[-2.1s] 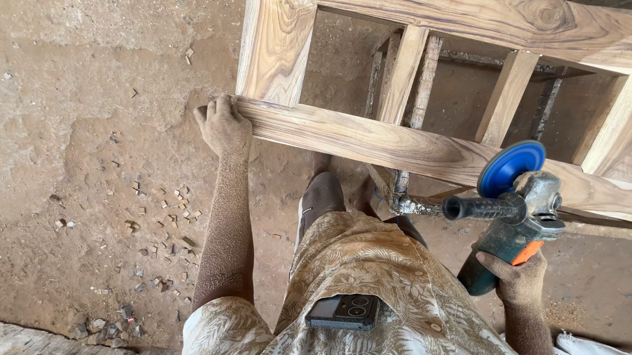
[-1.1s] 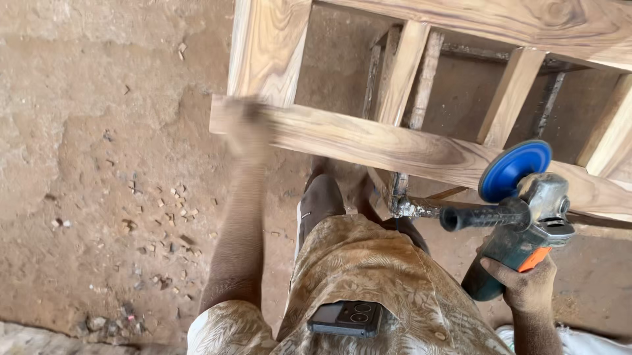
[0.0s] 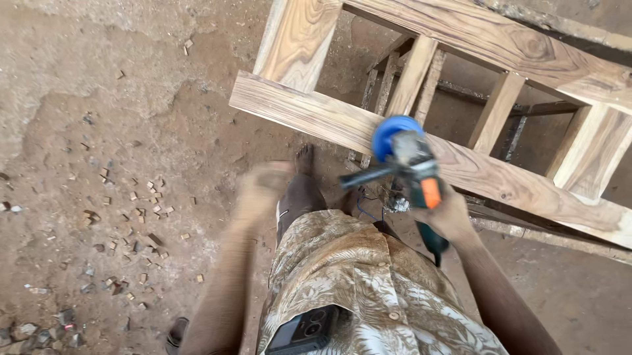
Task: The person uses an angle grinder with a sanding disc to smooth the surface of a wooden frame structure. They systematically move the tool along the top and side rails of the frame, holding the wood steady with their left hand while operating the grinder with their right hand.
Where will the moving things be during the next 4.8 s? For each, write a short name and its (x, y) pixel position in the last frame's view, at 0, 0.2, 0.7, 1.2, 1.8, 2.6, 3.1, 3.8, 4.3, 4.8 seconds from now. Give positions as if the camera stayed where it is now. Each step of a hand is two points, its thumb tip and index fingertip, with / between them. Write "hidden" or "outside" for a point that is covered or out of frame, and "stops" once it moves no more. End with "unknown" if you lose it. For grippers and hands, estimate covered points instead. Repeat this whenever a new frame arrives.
angle grinder with blue sanding disc: (415, 170) (335, 139) (247, 91) (318, 121) (449, 188) (418, 103) (422, 102) (466, 186) (378, 147) (259, 89)
left hand: (282, 181)/(287, 171) (296, 153)/(293, 152) (219, 119)/(219, 121) (289, 141)/(289, 141) (432, 188)/(425, 180) (394, 109)/(385, 111) (401, 105)/(395, 103) (443, 191)/(440, 187) (354, 159)/(347, 158) (238, 116)/(238, 122)
right hand: (413, 214)/(429, 183) (345, 181)/(358, 148) (270, 125)/(275, 85) (331, 161)/(346, 122) (441, 226)/(459, 203) (420, 150)/(438, 122) (425, 149)/(441, 118) (461, 221)/(475, 192) (383, 182)/(399, 159) (289, 123)/(293, 82)

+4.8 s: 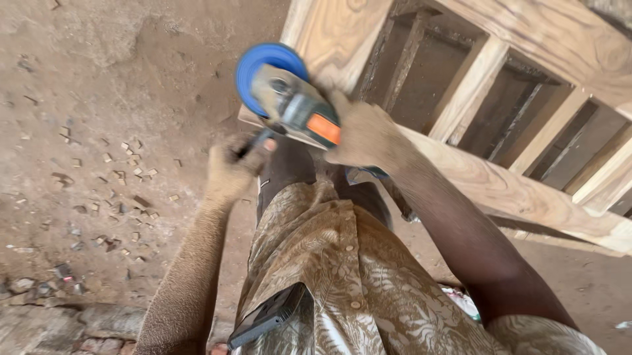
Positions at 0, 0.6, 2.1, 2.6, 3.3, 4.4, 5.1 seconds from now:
angle grinder with blue sanding disc: (296, 108) (382, 162) (631, 286) (538, 213) (440, 113) (387, 99) outside
left hand: (273, 147)/(269, 146) (351, 188)/(344, 181) outside/(615, 254) (533, 231)/(521, 213) (412, 144)/(400, 140) (369, 139)/(361, 148) (522, 15)/(489, 31)
right hand: (335, 158)/(337, 98) (394, 211)/(410, 163) (589, 297)/(608, 283) (509, 247)/(535, 216) (469, 173)/(473, 118) (454, 147)/(429, 94) (567, 69)/outside

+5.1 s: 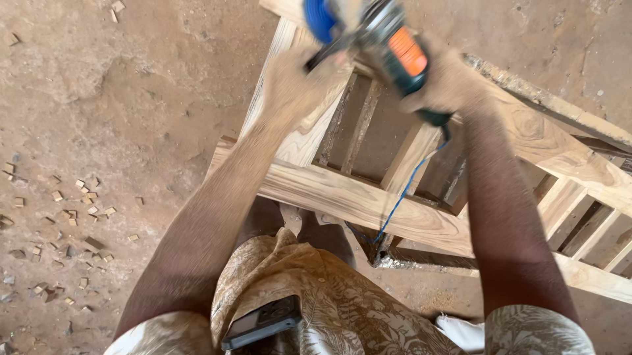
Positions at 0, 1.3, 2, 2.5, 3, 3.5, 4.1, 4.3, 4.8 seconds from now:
angle grinder with blue sanding disc: (381, 28) (365, 81) (485, 185) (553, 256) (466, 176) (260, 113) (415, 179) (442, 193) (510, 241)
left hand: (344, 62)/(329, 75) (329, 110)/(323, 112) (459, 196)/(443, 189) (549, 246)/(523, 236) (441, 179)/(433, 169) (224, 142)/(214, 142) (388, 194)/(376, 186) (417, 205)/(404, 195) (502, 241)/(483, 232)
right hand: (406, 108)/(408, 46) (388, 158)/(397, 106) (465, 245)/(485, 205) (512, 289)/(535, 262) (439, 231)/(461, 195) (302, 191)/(307, 126) (414, 244)/(429, 200) (435, 254)/(451, 213) (474, 284)/(495, 256)

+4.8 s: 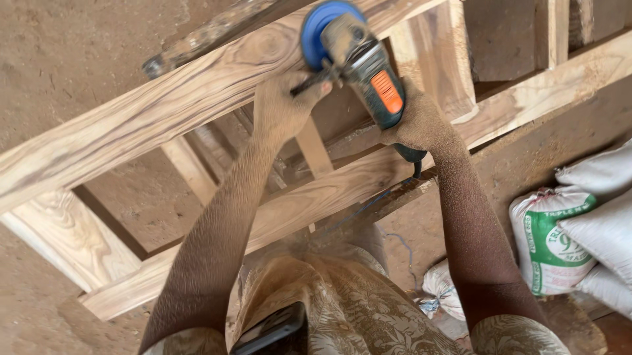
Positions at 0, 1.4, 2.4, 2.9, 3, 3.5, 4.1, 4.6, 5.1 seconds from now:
angle grinder with blue sanding disc: (363, 65) (121, 134) (143, 253) (39, 133) (39, 144) (136, 281) (230, 243) (316, 214) (433, 172)
left hand: (329, 87)/(314, 94) (102, 172)/(104, 165) (139, 291)/(142, 283) outside/(2, 184) outside/(3, 186) (139, 312)/(143, 307) (218, 277)/(217, 269) (295, 246)/(289, 234) (413, 198)/(400, 195)
right hand: (383, 141)/(392, 87) (202, 180)/(187, 135) (204, 266)/(181, 226) (104, 157)/(67, 105) (103, 170)/(57, 119) (193, 289)/(166, 253) (274, 272)/(265, 233) (352, 253)/(350, 213) (446, 224)/(449, 181)

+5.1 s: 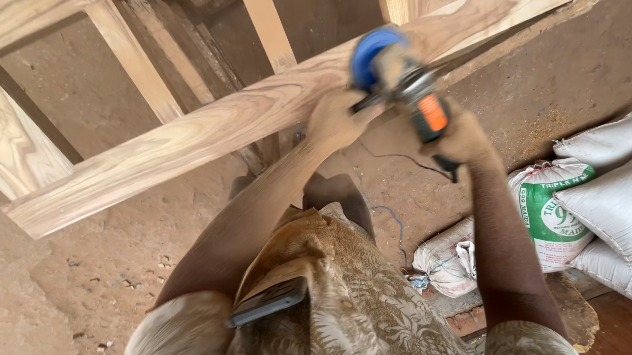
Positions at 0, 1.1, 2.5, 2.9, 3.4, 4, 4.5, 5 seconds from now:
angle grinder with blue sanding disc: (413, 87) (72, 160) (373, 78) (508, 86) (432, 121) (402, 91) (343, 53) outside
left hand: (384, 107)/(373, 108) (73, 194)/(81, 195) (342, 107)/(328, 108) (480, 103)/(458, 109) (271, 106)/(257, 90) (167, 111)/(158, 106) (298, 90)/(279, 78) outside
right hand: (423, 155)/(433, 108) (155, 184)/(108, 139) (410, 145)/(415, 98) (491, 161)/(516, 123) (432, 169)/(445, 140) (394, 148)/(409, 118) (368, 106)/(373, 68) outside

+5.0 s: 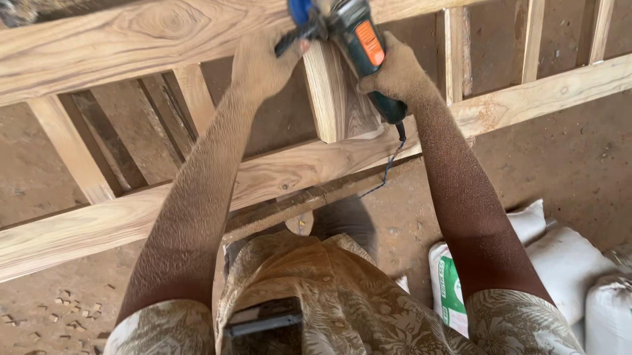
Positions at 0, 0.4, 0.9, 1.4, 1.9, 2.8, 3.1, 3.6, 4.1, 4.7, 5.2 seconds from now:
angle grinder with blue sanding disc: (352, 22) (336, 132) (342, 113) (345, 97) (358, 187) (195, 111) (255, 109) (381, 112) (469, 125) (240, 158) (336, 148)
left hand: (308, 42)/(289, 51) (303, 173)/(299, 165) (313, 147)/(308, 135) (312, 130)/(308, 112) (331, 215)/(316, 194) (176, 152)/(168, 145) (236, 150)/(225, 141) (348, 149)/(343, 138) (437, 140)/(420, 143) (218, 193)/(208, 184) (314, 185)/(308, 179)
right hand: (362, 92)/(372, 48) (370, 178)/(373, 138) (372, 149)/(370, 105) (374, 149)/(377, 104) (374, 229)/(378, 189) (252, 167)/(252, 117) (303, 161)/(303, 114) (402, 169)/(408, 126) (456, 182)/(468, 145) (302, 216)/(291, 156) (385, 202)/(380, 154)

